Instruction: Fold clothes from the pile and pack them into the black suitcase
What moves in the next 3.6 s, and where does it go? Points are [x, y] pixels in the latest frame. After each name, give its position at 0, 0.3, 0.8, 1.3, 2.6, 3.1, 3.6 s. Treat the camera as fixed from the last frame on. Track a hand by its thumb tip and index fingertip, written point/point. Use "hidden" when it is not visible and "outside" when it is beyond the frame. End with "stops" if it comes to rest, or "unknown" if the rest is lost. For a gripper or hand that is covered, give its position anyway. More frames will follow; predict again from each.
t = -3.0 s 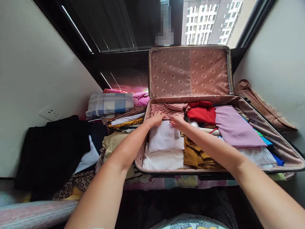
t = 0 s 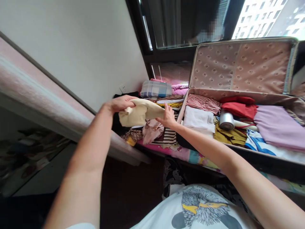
cream garment: [141, 113] [155, 115] [213, 114] [210, 126] [230, 138] stops
pink floral garment: [152, 130] [152, 130] [152, 130] [152, 130] [158, 122] [154, 125] [149, 123]
left hand: [134, 108]/[141, 106] [143, 103]/[148, 102] [196, 115]/[206, 115] [184, 132]/[189, 133] [154, 130]/[156, 127] [153, 122]/[155, 121] [148, 105]/[151, 106]
right hand: [156, 119]/[160, 102] [172, 118]/[170, 114] [234, 122]/[230, 121] [218, 138]/[217, 136] [180, 126]/[175, 125] [165, 117]/[165, 118] [158, 119]/[159, 105]

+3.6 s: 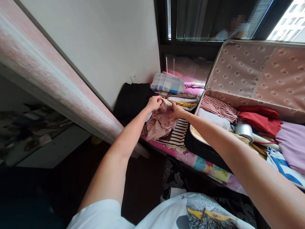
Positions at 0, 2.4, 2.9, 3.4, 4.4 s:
pink floral garment: [161, 121] [224, 114] [225, 132] [216, 133] [210, 128]
black and red clothes bundle: [172, 133] [172, 133] [172, 133] [172, 133] [171, 123]
left hand: [161, 101]/[163, 102] [214, 62]/[208, 69] [235, 156]/[229, 137] [217, 131]/[217, 117] [176, 113]/[176, 109]

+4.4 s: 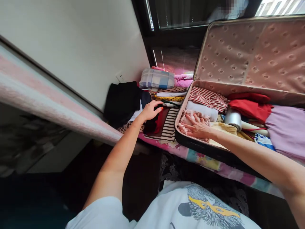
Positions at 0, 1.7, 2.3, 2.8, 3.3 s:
black and red clothes bundle: [156, 121] [258, 132] [256, 143] [237, 140] [242, 143]
left hand: [162, 110]/[163, 105] [218, 129]/[229, 129] [225, 142]/[236, 149] [217, 143]/[215, 145] [194, 107]/[196, 106]
right hand: [185, 134]/[180, 125] [264, 125]/[260, 122] [270, 156]/[270, 147] [247, 155]/[238, 141] [235, 135]/[227, 127]

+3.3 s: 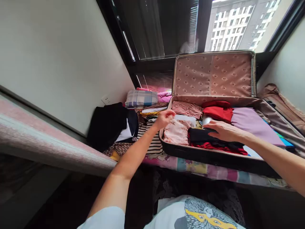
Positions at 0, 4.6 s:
brown striped garment: [153, 107] [185, 106]
left hand: [173, 117]/[175, 116] [176, 107]/[179, 105]
right hand: [209, 134]/[202, 129] [198, 112]/[192, 109]

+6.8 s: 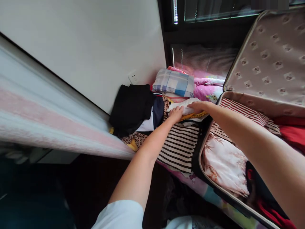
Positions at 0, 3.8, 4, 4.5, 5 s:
black folded garment: [131, 107] outside outside outside outside
white folded garment: [185, 106] [192, 111] stops
left hand: [180, 115]/[183, 107] outside outside outside [150, 117]/[139, 108]

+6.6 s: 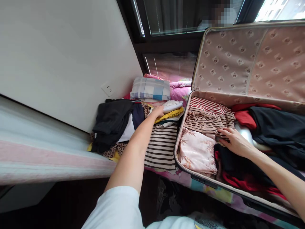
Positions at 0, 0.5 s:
white folded garment: [172, 106] [164, 100]
left hand: [166, 114]/[166, 109] [160, 99]/[157, 99]

